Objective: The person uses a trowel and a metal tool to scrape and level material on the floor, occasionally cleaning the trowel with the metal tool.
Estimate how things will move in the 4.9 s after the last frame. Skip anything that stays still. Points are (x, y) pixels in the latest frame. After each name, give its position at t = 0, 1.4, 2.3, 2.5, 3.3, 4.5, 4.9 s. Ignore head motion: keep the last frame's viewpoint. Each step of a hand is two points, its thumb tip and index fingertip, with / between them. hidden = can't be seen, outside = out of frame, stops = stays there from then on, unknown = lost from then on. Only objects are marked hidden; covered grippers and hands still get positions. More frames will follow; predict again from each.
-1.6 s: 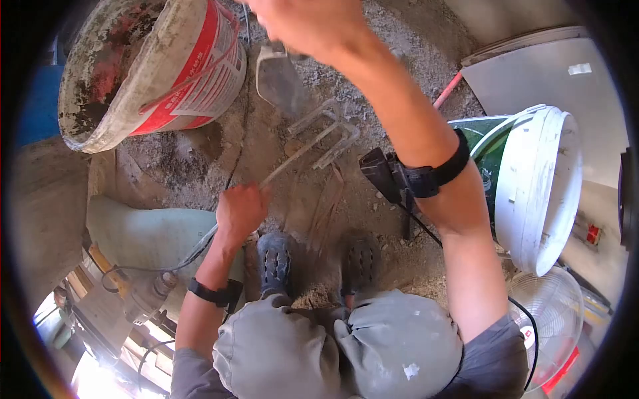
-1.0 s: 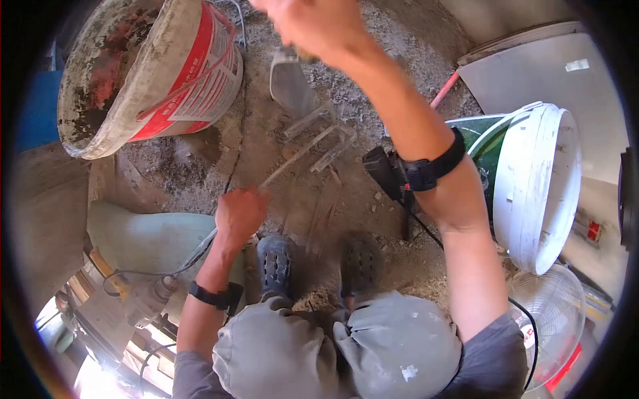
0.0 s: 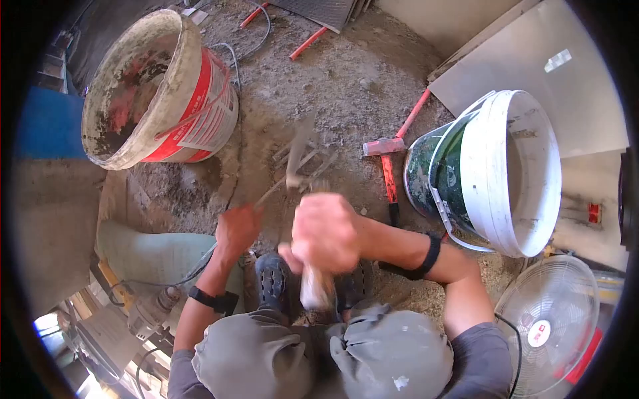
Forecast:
steel trowel with wooden handle: (298, 165) (307, 187) (333, 151) (329, 131) (229, 177) (241, 193) (242, 196)
electric mixer with long metal paddle shaft: (262, 201) (258, 203) (257, 205) (258, 206) (240, 224) stops
right hand: (284, 249)/(305, 247) (294, 282)/(319, 276) (377, 205)/(394, 201) (469, 221)/(455, 218) (249, 184)/(257, 173) (212, 258)/(226, 250) (214, 268)/(229, 260)

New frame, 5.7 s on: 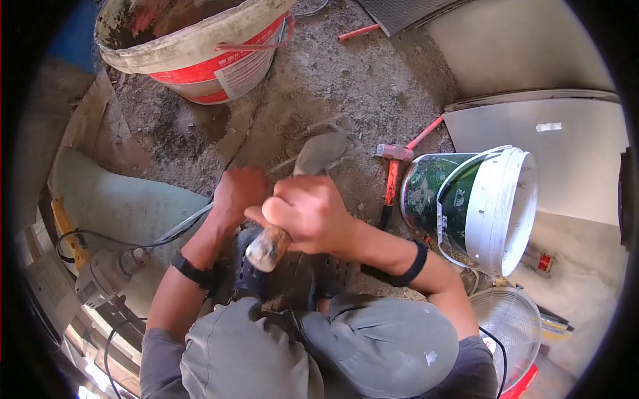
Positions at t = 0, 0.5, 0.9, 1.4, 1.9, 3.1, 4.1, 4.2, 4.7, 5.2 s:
steel trowel with wooden handle: (318, 157) (314, 159) (319, 159) (315, 160) (325, 137) (279, 127) (422, 129) (417, 131) (419, 118) (405, 99)
electric mixer with long metal paddle shaft: (245, 187) (243, 187) (244, 187) (244, 185) (172, 234) (113, 262) (258, 177) (242, 188) stops
left hand: (267, 191)/(256, 192) (265, 194)/(257, 196) (267, 184)/(254, 187) (270, 179)/(254, 186) (272, 195)/(261, 192) (267, 185)/(254, 186) (256, 183)/(245, 185) (236, 194)/(226, 197) (211, 209)/(204, 211) (211, 209)/(204, 211)
right hand: (251, 228)/(282, 222) (244, 224)/(265, 219) (255, 233)/(268, 226) (249, 252)/(279, 251) (232, 183)/(245, 170) (183, 180)/(194, 166) (506, 145)/(489, 165) (503, 151)/(486, 171) (527, 150)/(505, 169) (521, 127)/(502, 136)

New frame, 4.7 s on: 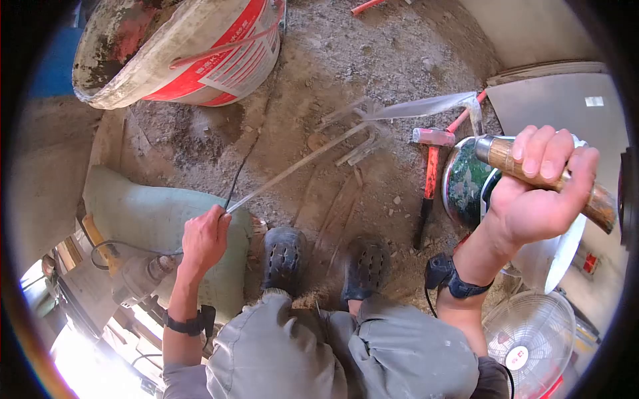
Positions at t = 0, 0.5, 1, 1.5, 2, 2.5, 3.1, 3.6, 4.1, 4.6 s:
steel trowel with wooden handle: (444, 103) (422, 77) (397, 98) (397, 95) (410, 48) (412, 47) (441, 123) (477, 141) (444, 146) (454, 136)
electric mixer with long metal paddle shaft: (256, 193) (256, 192) (259, 191) (258, 191) (251, 197) (256, 193) (263, 187) (269, 182) (269, 183) (264, 185)
right hand: (595, 156)/(565, 184) (586, 118)/(562, 131) (515, 79)/(508, 88) (521, 74)/(512, 85) outside outside/(518, 3) (549, 180)/(532, 191) (606, 173)/(584, 190) (554, 162)/(541, 182) (575, 181)/(560, 198)

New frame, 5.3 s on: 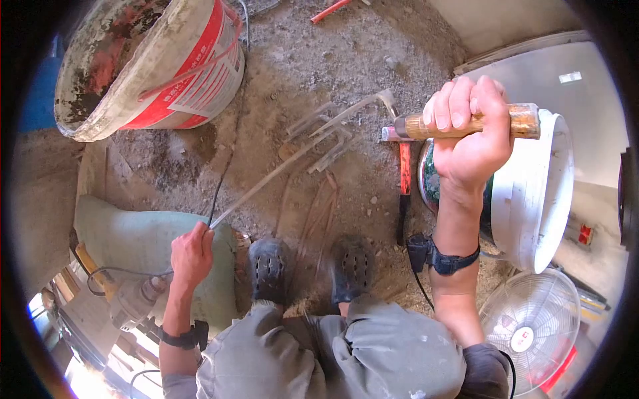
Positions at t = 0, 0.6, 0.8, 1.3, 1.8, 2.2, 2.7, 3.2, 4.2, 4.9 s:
steel trowel with wooden handle: (367, 102) (298, 142) (271, 149) (293, 104) (337, 122) (379, 84) (398, 102) (402, 120) (409, 172) (399, 124)
electric mixer with long metal paddle shaft: (241, 200) (224, 209) (219, 213) (210, 220) (209, 221) (216, 215) (234, 201) (255, 180) (255, 180) (253, 161)
left hand: (210, 232)/(205, 236) (209, 234)/(202, 238) (210, 234)/(203, 237) (208, 234)/(201, 238) (208, 234)/(202, 238) (209, 234)/(201, 238) (209, 231)/(202, 234) (240, 208)/(225, 183) (297, 108)/(282, 105) (268, 140)/(265, 135)
right hand: (487, 84)/(480, 114) (372, 240)/(398, 219) (333, 249)/(370, 228) (421, 11)/(432, 67) outside/(475, 28) (537, 15)/(537, 38) (543, 89)/(531, 121) (500, 120)/(494, 136) (438, 244)/(445, 220) (400, 213)/(410, 200)

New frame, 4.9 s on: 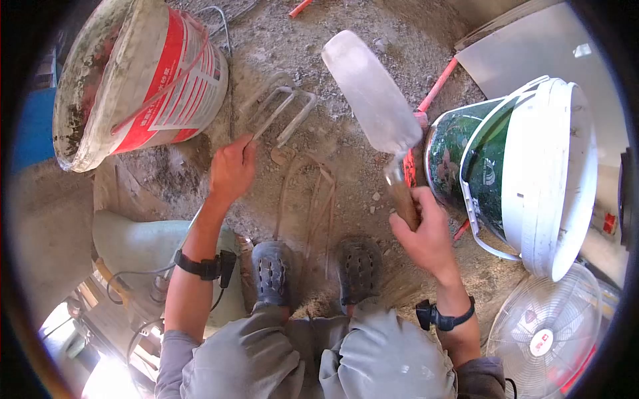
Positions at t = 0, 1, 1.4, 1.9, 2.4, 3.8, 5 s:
steel trowel with wooden handle: (385, 112) (238, 115) (239, 112) (235, 106) (241, 99) (270, 86) (264, 80)
electric mixer with long metal paddle shaft: (229, 172) (209, 188) (208, 187) (211, 188) (214, 187) (219, 185) (222, 183)
left hand: (253, 145)/(252, 139) (240, 161)/(234, 165) stops
right hand: (393, 214)/(406, 198) (273, 178)/(281, 187) (274, 178)/(286, 183) (262, 177)/(272, 182) (266, 165)/(276, 176) (275, 153)/(276, 168) (281, 153)/(279, 169)

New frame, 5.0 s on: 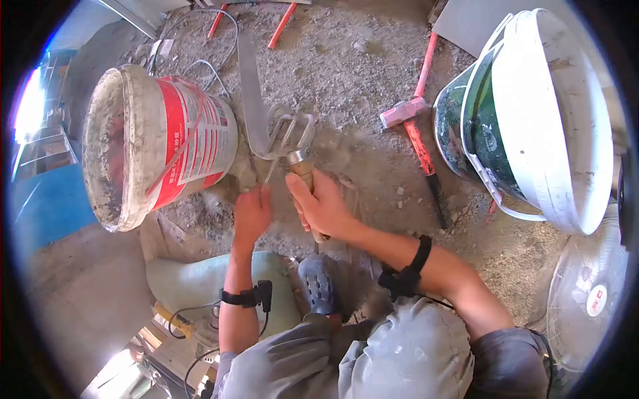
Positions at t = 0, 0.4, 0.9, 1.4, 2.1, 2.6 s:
steel trowel with wooden handle: (257, 120) (267, 119) (313, 66) (265, 118) (266, 129) (271, 128)
right hand: (290, 177)/(294, 191) (292, 168)/(298, 183) (343, 130)/(341, 161) (290, 172)/(294, 193) (288, 179)/(289, 198) (288, 180)/(289, 204)

